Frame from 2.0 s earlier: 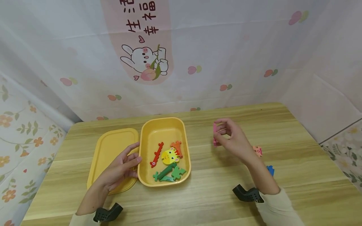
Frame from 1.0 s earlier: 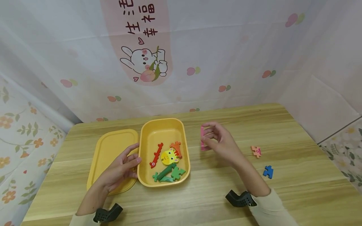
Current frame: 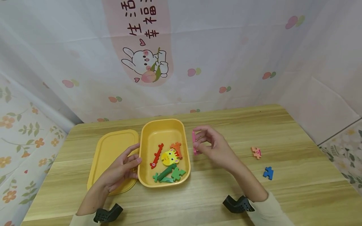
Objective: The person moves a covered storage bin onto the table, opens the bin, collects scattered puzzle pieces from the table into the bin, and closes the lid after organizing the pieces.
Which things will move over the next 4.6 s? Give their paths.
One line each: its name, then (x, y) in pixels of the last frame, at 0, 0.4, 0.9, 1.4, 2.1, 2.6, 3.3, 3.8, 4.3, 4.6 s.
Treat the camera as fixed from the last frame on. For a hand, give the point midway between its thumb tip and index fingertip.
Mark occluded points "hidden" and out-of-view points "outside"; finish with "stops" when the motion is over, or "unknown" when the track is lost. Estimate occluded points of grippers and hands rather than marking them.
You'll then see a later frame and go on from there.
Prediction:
long pink puzzle piece: (195, 143) (189, 147) (185, 148) (179, 151) (174, 166) stops
right hand: (195, 138) (189, 143) (184, 148) (180, 153) (179, 157) (182, 155) (203, 143) (233, 138) (246, 144) (249, 146)

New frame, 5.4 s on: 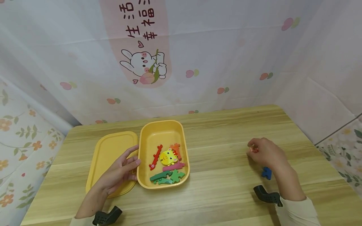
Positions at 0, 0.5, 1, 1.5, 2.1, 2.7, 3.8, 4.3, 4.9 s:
small peach puzzle piece: (253, 149) (253, 150) (252, 148) (248, 144) (235, 136) (213, 140) (201, 144) (198, 146) (195, 148)
right hand: (251, 151) (254, 151) (252, 150) (248, 143) (235, 135) (214, 138) (201, 141) (198, 143) (195, 145)

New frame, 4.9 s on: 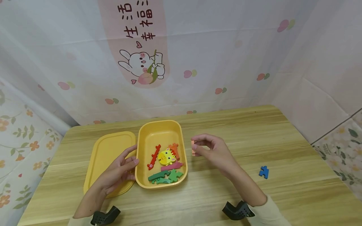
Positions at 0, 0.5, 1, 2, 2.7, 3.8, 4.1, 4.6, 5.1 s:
small peach puzzle piece: (193, 148) (190, 150) (186, 153) (179, 157) (175, 157) (149, 169) stops
right hand: (193, 145) (190, 147) (186, 150) (178, 159) (177, 158) (203, 149) (219, 151) (234, 155) (249, 164)

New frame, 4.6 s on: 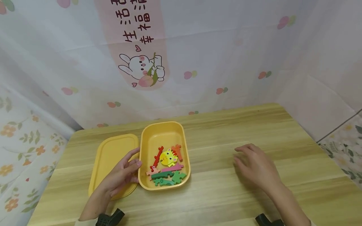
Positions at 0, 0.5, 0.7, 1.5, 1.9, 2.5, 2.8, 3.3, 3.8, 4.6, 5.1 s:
blue puzzle piece: hidden hidden hidden (270, 171) (270, 170) (260, 160) (253, 153) (237, 142) (229, 140) (214, 139) (209, 142)
right hand: (237, 156) (253, 164) (255, 165) (268, 168) (269, 169) (259, 160) (251, 155) (235, 143) (229, 140) (215, 139) (210, 140)

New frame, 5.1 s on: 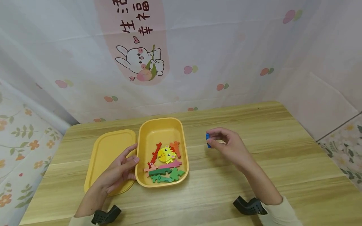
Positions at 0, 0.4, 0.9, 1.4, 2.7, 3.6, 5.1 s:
blue puzzle piece: (208, 140) (204, 142) (198, 146) (190, 150) (176, 167) (179, 170) (179, 170)
left hand: (140, 152) (140, 152) (140, 151) (140, 151) (140, 151) (140, 151) (120, 149)
right hand: (209, 138) (205, 140) (199, 144) (191, 148) (178, 164) (187, 150) (187, 150)

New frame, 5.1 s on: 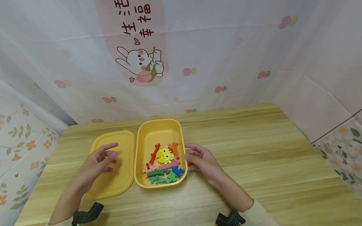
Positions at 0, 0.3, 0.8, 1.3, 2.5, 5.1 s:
yellow bin lid: (109, 163) (109, 163) (109, 163) (109, 164) (109, 169) (130, 156)
left hand: (119, 150) (99, 153) (88, 160) (91, 161) (90, 159) (111, 150)

